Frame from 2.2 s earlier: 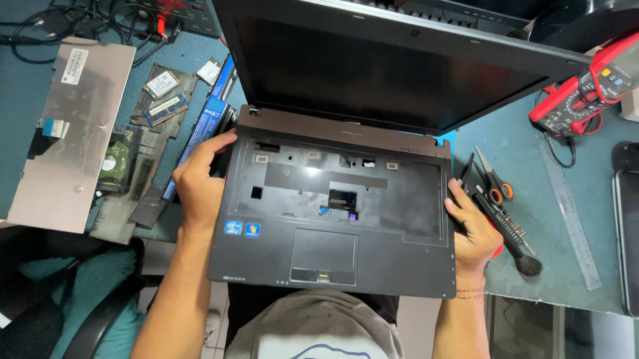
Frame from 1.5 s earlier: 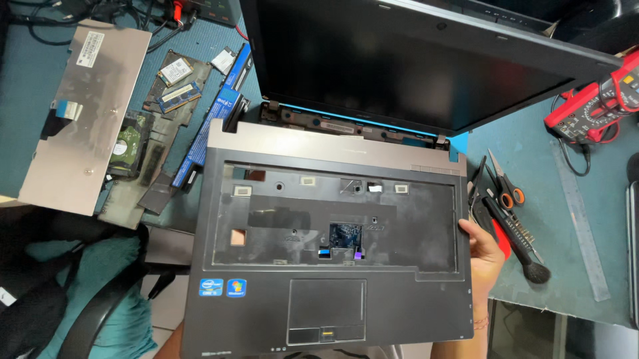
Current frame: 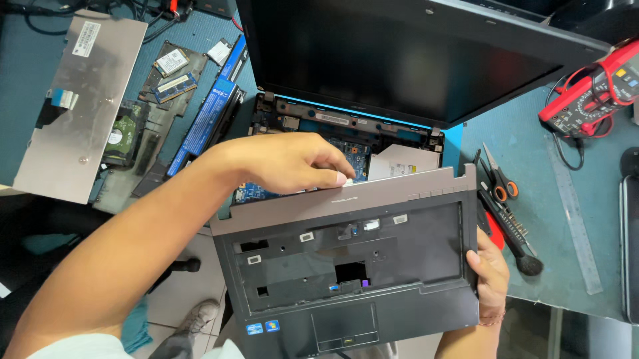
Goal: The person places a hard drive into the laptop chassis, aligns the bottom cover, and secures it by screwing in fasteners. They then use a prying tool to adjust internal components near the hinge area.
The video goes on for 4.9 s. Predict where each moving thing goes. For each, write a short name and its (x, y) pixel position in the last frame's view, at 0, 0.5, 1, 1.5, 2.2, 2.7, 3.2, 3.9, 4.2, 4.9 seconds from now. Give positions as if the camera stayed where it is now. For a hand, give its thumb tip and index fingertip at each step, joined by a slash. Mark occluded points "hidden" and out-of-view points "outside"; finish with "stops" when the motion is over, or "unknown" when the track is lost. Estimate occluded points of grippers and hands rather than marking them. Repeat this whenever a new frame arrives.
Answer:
laptop palm rest cover with touchpad: (349, 264) (347, 272) (348, 273) (349, 274) (351, 271) (348, 270) (346, 267) (370, 235) (362, 229) (352, 197)
small white label: (347, 182) (350, 191) (348, 192) (346, 193) (341, 187) (324, 182) (331, 184) (224, 145) (222, 149) (220, 158)
left hand: (344, 185)/(353, 184) (348, 193)/(346, 207) (347, 192)/(343, 204) (352, 192)/(347, 202) (342, 177)/(343, 190) (324, 178)/(321, 186) (331, 176)/(328, 190) (219, 146)/(225, 146) (227, 159)/(230, 156) (240, 202)/(243, 183)
right hand: (471, 258)/(453, 230) (467, 265)/(450, 243) (464, 266)/(447, 242) (463, 264)/(443, 245) (462, 262)/(443, 235) (464, 263)/(447, 238) (457, 258)/(439, 240) (473, 241)/(458, 218) (471, 233)/(456, 210) (463, 216)/(454, 195)

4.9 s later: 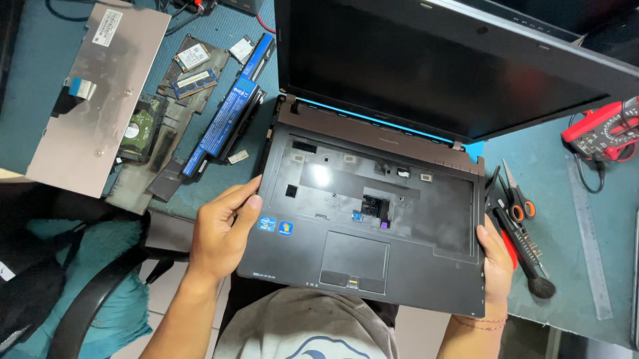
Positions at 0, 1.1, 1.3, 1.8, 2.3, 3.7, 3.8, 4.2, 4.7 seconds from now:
laptop palm rest cover with touchpad: (369, 206) (360, 194) (358, 193) (355, 193) (356, 191) (356, 195) (354, 195) (354, 193) (356, 190)
left hand: (257, 205)/(260, 185) (249, 194)/(252, 179) (250, 194)/(251, 181) (252, 191)/(252, 180) (252, 192)/(253, 181) (261, 207)/(252, 188) (262, 206)/(252, 187) (263, 205)/(252, 186) (269, 199)/(255, 183)
right hand: (481, 234)/(472, 211) (472, 225)/(479, 205) (474, 227)/(476, 217) (459, 227)/(468, 217) (459, 223)/(464, 214) (460, 227)/(465, 219) (459, 227)/(464, 219) (460, 226)/(464, 217) (463, 222)/(466, 214)

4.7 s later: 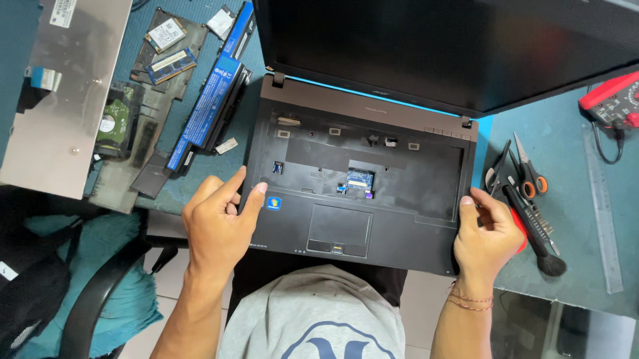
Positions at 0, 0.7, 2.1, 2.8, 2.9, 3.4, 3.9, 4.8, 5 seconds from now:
left hand: (262, 192)/(246, 175) (261, 191)/(244, 172) (261, 191)/(244, 173) (259, 190)/(245, 172) (259, 190)/(245, 174) (256, 190)/(244, 173) (237, 183)/(235, 162) (232, 188)/(246, 166) (248, 194)/(253, 171)
right hand: (471, 205)/(475, 196) (466, 207)/(475, 197) (468, 207)/(474, 198) (462, 209)/(471, 198) (460, 209)/(470, 198) (464, 211)/(474, 199) (475, 205)/(479, 193) (489, 205)/(483, 207) (487, 207)/(491, 223)

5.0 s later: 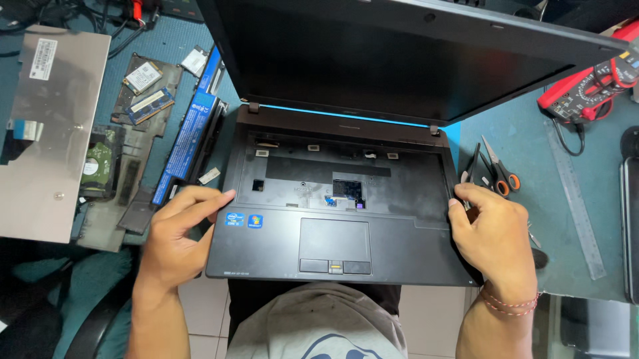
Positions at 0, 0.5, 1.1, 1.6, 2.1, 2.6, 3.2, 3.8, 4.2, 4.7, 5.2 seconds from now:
left hand: (229, 221)/(231, 199) (217, 208)/(233, 199) (217, 203)/(230, 192) (225, 221)/(241, 198) (229, 212)/(245, 197) (231, 214)/(243, 201) (216, 227)/(241, 201) (218, 239)/(239, 202) (222, 233)/(236, 204) (235, 146)/(229, 130) (248, 111)/(245, 106)
right hand: (459, 210)/(464, 224) (469, 182)/(462, 174) (454, 186)/(445, 166) (454, 186)/(441, 163) (451, 187)/(437, 165) (445, 250)/(448, 227) (431, 262)/(441, 239) (430, 264)/(440, 239) (427, 266)/(437, 241) (434, 243)/(449, 224) (441, 140)/(444, 137)

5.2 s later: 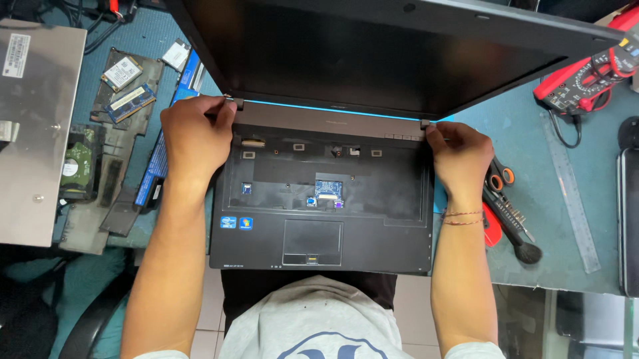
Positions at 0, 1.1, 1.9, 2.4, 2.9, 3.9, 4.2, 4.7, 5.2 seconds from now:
left hand: (235, 111)/(231, 105) (233, 108)/(227, 107) (227, 107)/(223, 109) (224, 118)/(227, 114) (330, 160)/(324, 154) (352, 173)/(356, 161) (344, 163)/(342, 156) (341, 185)/(336, 174) (352, 267)/(343, 269)
right hand: (435, 136)/(439, 133) (437, 135)/(441, 133) (433, 134)/(435, 136) (425, 146)/(425, 139) (359, 159)/(357, 155) (363, 155)/(367, 158) (361, 156)/(360, 156) (374, 161)/(369, 151) (486, 234)/(486, 241)

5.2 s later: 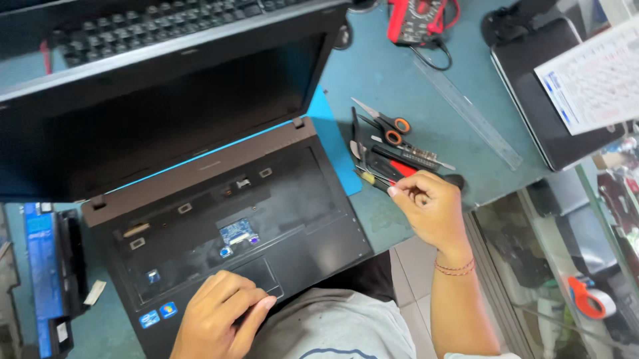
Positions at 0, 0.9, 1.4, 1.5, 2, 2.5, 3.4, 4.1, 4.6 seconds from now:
black curved tweezers: (356, 133) (356, 133) (356, 133) (356, 133) (360, 131) (348, 121) (352, 162) (365, 67) (352, 38)
left hand: (273, 304)/(268, 309) (334, 273)/(335, 276) (334, 274)/(335, 277) (334, 274)/(333, 276) (333, 274)/(332, 276) (335, 275)/(332, 279) (370, 230)/(352, 213) (344, 231)/(330, 209) (330, 243)/(322, 230)
right hand: (395, 195)/(397, 201) (395, 192)/(392, 184) (371, 180)/(372, 175) (371, 181)/(373, 176) (364, 169)/(370, 180) (352, 139)/(364, 142) (351, 171)/(362, 173) (365, 73)/(369, 86) (345, 53)/(351, 61)

